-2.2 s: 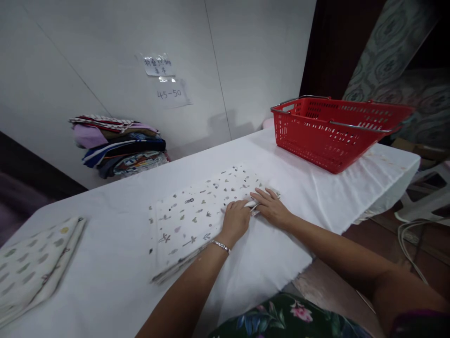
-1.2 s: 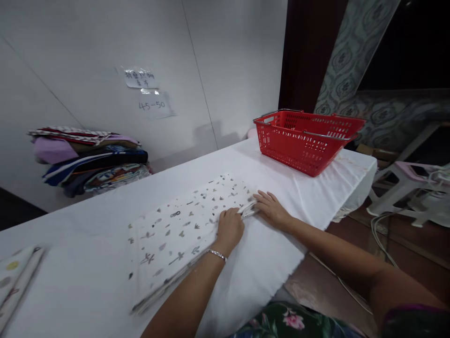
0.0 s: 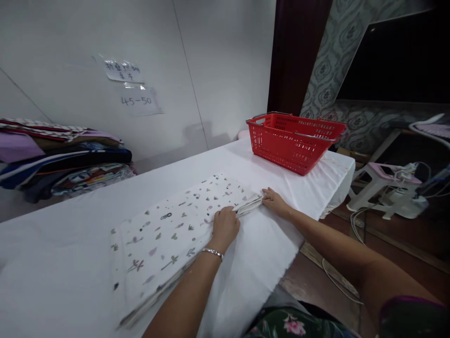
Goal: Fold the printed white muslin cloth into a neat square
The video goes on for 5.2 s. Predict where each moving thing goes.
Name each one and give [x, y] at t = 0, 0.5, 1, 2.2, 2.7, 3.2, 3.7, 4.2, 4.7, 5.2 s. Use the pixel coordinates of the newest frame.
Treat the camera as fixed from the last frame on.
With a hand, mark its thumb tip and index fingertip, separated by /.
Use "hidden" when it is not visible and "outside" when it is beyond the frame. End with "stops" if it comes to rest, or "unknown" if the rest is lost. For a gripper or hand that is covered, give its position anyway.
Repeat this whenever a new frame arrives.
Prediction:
white muslin cloth with small plant print: [186, 226] [187, 226] [187, 226] [185, 225] [184, 226] [190, 225] [195, 222] [188, 227] stops
left hand: [234, 219]/[237, 220] [235, 219]/[237, 218] [235, 220]/[238, 219] [254, 205]/[258, 205] [255, 208]/[259, 205] [233, 223]/[240, 219] [202, 257]/[212, 241] [156, 281]/[162, 266] [156, 280]/[154, 261] [160, 253]/[154, 241]
right hand: [262, 202]/[260, 203] [261, 198]/[261, 205] [260, 199]/[261, 204] [263, 204]/[264, 207] [260, 197]/[260, 203] [261, 202]/[266, 208] [262, 203]/[265, 208] [240, 210]/[234, 199] [232, 219]/[227, 208] [212, 199]/[212, 190]

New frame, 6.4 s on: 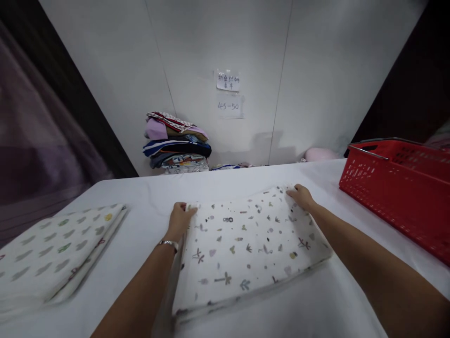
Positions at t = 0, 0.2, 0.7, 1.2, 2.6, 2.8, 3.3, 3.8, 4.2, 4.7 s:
white muslin cloth with small plant print: [246, 241] [246, 239] [249, 237] [258, 235] [257, 247] [258, 249] [258, 249] [259, 252] [260, 251] [261, 242]
left hand: [196, 209]/[188, 206] [198, 209]/[187, 204] [196, 237]/[184, 232] [187, 274]/[183, 261] [179, 315]/[183, 322] [180, 307]/[179, 328] [188, 305]/[183, 326] [191, 295]/[190, 293] [186, 295]/[187, 300] [188, 265]/[188, 266]
right hand: [288, 192]/[291, 191] [285, 195]/[288, 191] [268, 227]/[266, 216] [256, 256]/[252, 242] [205, 310]/[200, 305] [203, 321]/[196, 308] [203, 313]/[197, 309] [203, 316]/[194, 311] [202, 321]/[193, 316] [202, 326]/[189, 314]

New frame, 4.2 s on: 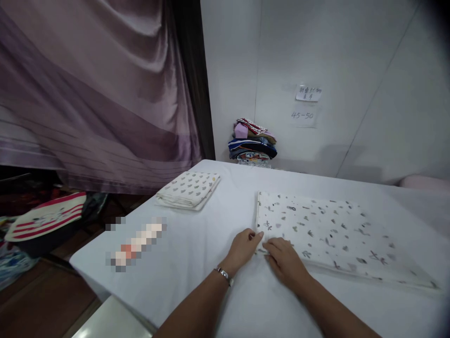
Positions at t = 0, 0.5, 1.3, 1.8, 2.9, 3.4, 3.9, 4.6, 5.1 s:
white muslin cloth with small plant print: [325, 232] [324, 229] [319, 228] [314, 225] [302, 226] [302, 227] [301, 226] [306, 224] [308, 226]
left hand: [262, 232]/[257, 240] [261, 219]/[257, 222] [267, 203]/[264, 211] [260, 205]/[254, 202] [260, 204]/[254, 202] [259, 204]/[253, 203] [259, 205]/[253, 203] [262, 203]/[254, 201] [267, 216]/[254, 206]
right hand: [269, 254]/[262, 248] [269, 256]/[260, 245] [268, 266]/[257, 246] [266, 268]/[257, 247] [380, 251]/[376, 244] [321, 207]/[322, 200] [315, 204]/[316, 198] outside [433, 272]/[437, 290]

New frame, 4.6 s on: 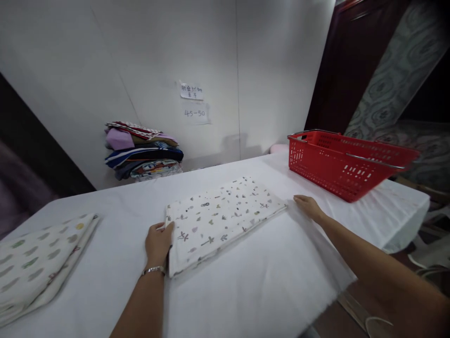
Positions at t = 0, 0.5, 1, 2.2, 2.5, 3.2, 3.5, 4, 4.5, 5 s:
white muslin cloth with small plant print: [222, 215] [224, 216] [229, 212] [232, 213] [231, 214] [232, 213] [231, 215] [227, 214] [223, 217] [223, 219]
left hand: [173, 222]/[164, 224] [180, 233]/[164, 230] [180, 244]/[165, 236] [174, 277]/[175, 275] [176, 275]/[176, 273] [175, 280]/[175, 269] [174, 278]/[173, 270] [174, 265]/[173, 261] [167, 224]/[158, 221] [177, 208]/[170, 203]
right hand: [293, 198]/[291, 198] [285, 201]/[288, 209] unknown

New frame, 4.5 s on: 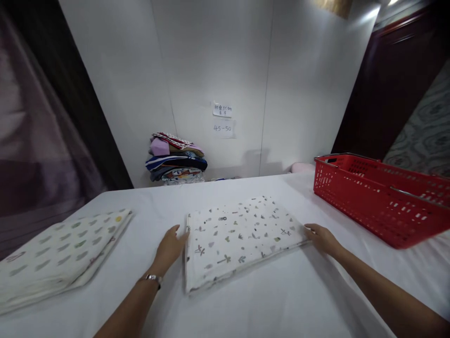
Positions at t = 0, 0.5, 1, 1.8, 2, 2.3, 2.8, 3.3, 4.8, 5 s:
white muslin cloth with small plant print: [239, 235] [238, 236] [255, 221] [258, 214] stops
left hand: [187, 231]/[180, 226] [197, 216]/[191, 210] [211, 220]/[205, 223] [212, 225]/[209, 224] [213, 236]/[212, 232] [230, 238]/[235, 237] [232, 237]/[236, 240] [231, 236]/[233, 240] [227, 241]/[233, 239] [224, 240]/[234, 234]
right hand: [305, 229]/[302, 228] [295, 228]/[298, 229] [295, 193]/[297, 191] [268, 263]/[261, 257] [269, 264]/[263, 259] [267, 260]/[264, 261] [266, 258]/[263, 261] [267, 258]/[264, 262] [271, 266]/[261, 262] [275, 266]/[259, 259]

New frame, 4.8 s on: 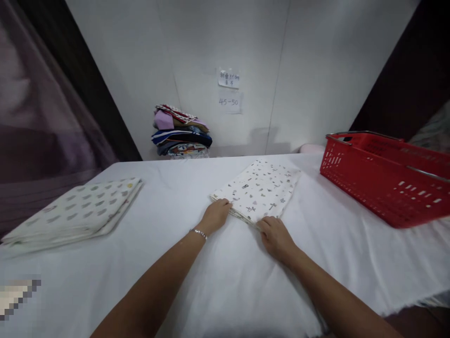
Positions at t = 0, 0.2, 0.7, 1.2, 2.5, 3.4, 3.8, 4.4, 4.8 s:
white muslin cloth with small plant print: [258, 189] [259, 189] [258, 187] [256, 192] [241, 211] stops
left hand: [227, 209]/[233, 208] [224, 209]/[234, 204] [226, 204]/[235, 204] [223, 218]/[235, 210] [188, 262]/[205, 242] [233, 250]/[233, 246] [235, 245]/[235, 245] [234, 246]/[235, 244] [199, 262]/[218, 244]
right hand: [266, 232]/[257, 228] [269, 233]/[256, 226] [264, 228]/[256, 226] [256, 235]/[247, 231] [287, 225]/[280, 224] [278, 229]/[271, 227] [277, 226]/[270, 226] [277, 225]/[271, 224] [304, 219]/[291, 212]

